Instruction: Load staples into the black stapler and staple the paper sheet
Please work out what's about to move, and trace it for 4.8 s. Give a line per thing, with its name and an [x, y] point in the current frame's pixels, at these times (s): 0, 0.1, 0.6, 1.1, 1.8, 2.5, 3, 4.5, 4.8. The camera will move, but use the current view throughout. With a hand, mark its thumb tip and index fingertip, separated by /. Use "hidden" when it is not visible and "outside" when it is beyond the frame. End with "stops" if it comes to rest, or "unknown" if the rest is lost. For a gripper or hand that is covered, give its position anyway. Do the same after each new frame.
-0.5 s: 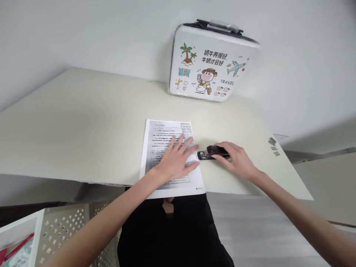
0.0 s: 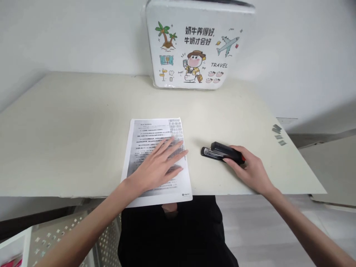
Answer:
black stapler: [222, 154] [223, 153] [223, 152] [227, 150] [249, 157] [262, 177] [187, 154] [179, 181] [199, 208]
printed paper sheet: [157, 159] [157, 159] [157, 159] [155, 159] [183, 149] [243, 137] stops
left hand: [182, 168]/[188, 151] [182, 168]/[188, 154] [178, 166]/[188, 157] [173, 168]/[183, 150] [167, 173]/[173, 150] [208, 152]/[209, 133] [148, 155]/[153, 148] [142, 152]/[155, 152] [163, 153]/[170, 150]
right hand: [225, 159]/[226, 151] [226, 159]/[226, 151] [223, 157]/[225, 150] [228, 154]/[227, 146] [249, 163]/[247, 154] [260, 183]/[259, 172] [186, 157]/[187, 149] [203, 182]/[189, 182] [217, 208]/[197, 221]

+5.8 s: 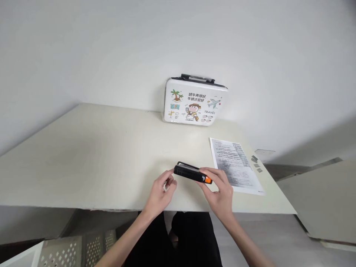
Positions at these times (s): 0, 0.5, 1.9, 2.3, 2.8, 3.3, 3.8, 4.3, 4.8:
black stapler: [192, 174] [161, 141] [166, 132] stops
single staple strip: [165, 185] hidden [270, 173] [273, 176] [271, 178] [269, 177] [270, 179] [273, 181] [275, 182]
left hand: [176, 181]/[181, 177] [147, 173]/[149, 170] [165, 168]/[164, 169] [165, 171]/[165, 171] [165, 175]/[165, 173] [163, 174]/[163, 173] [160, 175]/[161, 173] stops
right hand: [202, 180]/[200, 172] [164, 143]/[168, 139] [263, 172]/[263, 172] [264, 178]/[267, 174] [261, 179]/[262, 175] [260, 179]/[259, 175] [266, 180]/[262, 176] [268, 181]/[264, 175] [250, 176]/[246, 167]

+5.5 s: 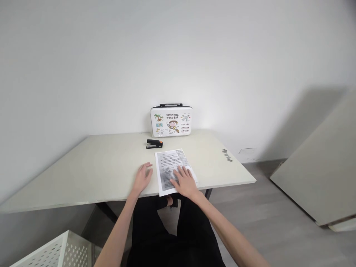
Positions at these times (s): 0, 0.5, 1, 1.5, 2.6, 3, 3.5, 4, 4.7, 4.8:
printed paper sheet: [174, 171] [162, 174] [162, 175] [162, 174] [155, 170] stops
bunch of staple strips: [226, 154] [226, 154] [218, 150] [210, 146] [164, 146] stops
left hand: [152, 169]/[153, 166] [156, 174]/[154, 165] [156, 175]/[154, 166] [155, 175]/[155, 165] [150, 175]/[152, 164] [149, 174]/[150, 165] [148, 171]/[150, 165] [145, 170]/[145, 163] [140, 168]/[141, 164] [140, 168]/[140, 164]
right hand: [171, 180]/[173, 171] [212, 169]/[214, 160] unknown

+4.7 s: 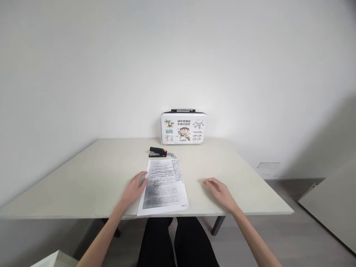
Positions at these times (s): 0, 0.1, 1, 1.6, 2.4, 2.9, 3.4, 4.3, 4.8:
black stapler: [157, 152] [157, 152] [157, 152] [161, 151] [209, 184] [207, 184] [206, 183] [209, 182] [209, 183]
left hand: [147, 178]/[148, 173] [146, 178]/[147, 173] [148, 177]/[150, 172] [163, 149]/[162, 144] [207, 185]/[207, 179] [177, 191]/[180, 181] [195, 186]/[192, 184] unknown
right hand: [206, 182]/[204, 184] [206, 182]/[204, 184] [207, 182]/[204, 186] [208, 180]/[206, 184] [218, 175]/[213, 176] [218, 175]/[212, 176] [212, 177]/[208, 179] [214, 175]/[209, 180] [214, 175]/[209, 181]

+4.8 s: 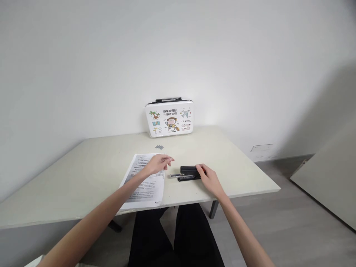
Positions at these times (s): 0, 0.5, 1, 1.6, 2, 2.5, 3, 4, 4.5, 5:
printed paper sheet: [144, 180] [144, 180] [144, 180] [144, 180] [144, 180] [144, 180] [144, 180] [143, 194] [146, 194] [155, 190]
left hand: [172, 158]/[174, 162] [176, 171]/[177, 171] [180, 177]/[180, 175] [172, 181]/[172, 177] [177, 184]/[179, 179] [181, 184]/[187, 183] [173, 186]/[175, 176] [170, 216]/[177, 201] [182, 218]/[180, 195] [185, 190]/[183, 174]
right hand: [198, 165]/[195, 171] [198, 165]/[195, 172] [198, 165]/[195, 172] [198, 166]/[195, 171] [192, 172]/[192, 170] [191, 174]/[192, 170] [191, 175]/[192, 171] [189, 181]/[190, 177] [191, 181]/[191, 175] [179, 163]/[180, 169]

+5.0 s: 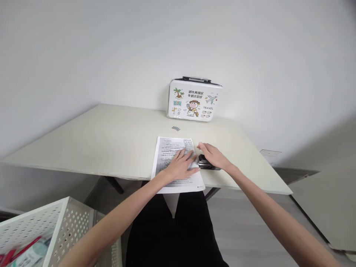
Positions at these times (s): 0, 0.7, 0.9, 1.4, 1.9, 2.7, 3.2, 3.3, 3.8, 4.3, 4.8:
right hand: [200, 144]/[197, 151] [195, 145]/[192, 151] [194, 146]/[193, 153] [195, 145]/[195, 150] [195, 145]/[196, 151] [196, 149]/[194, 148] [196, 149]/[193, 146] [196, 149]/[193, 146] [195, 151]/[192, 146] [201, 145]/[196, 149] [212, 147]/[208, 157]

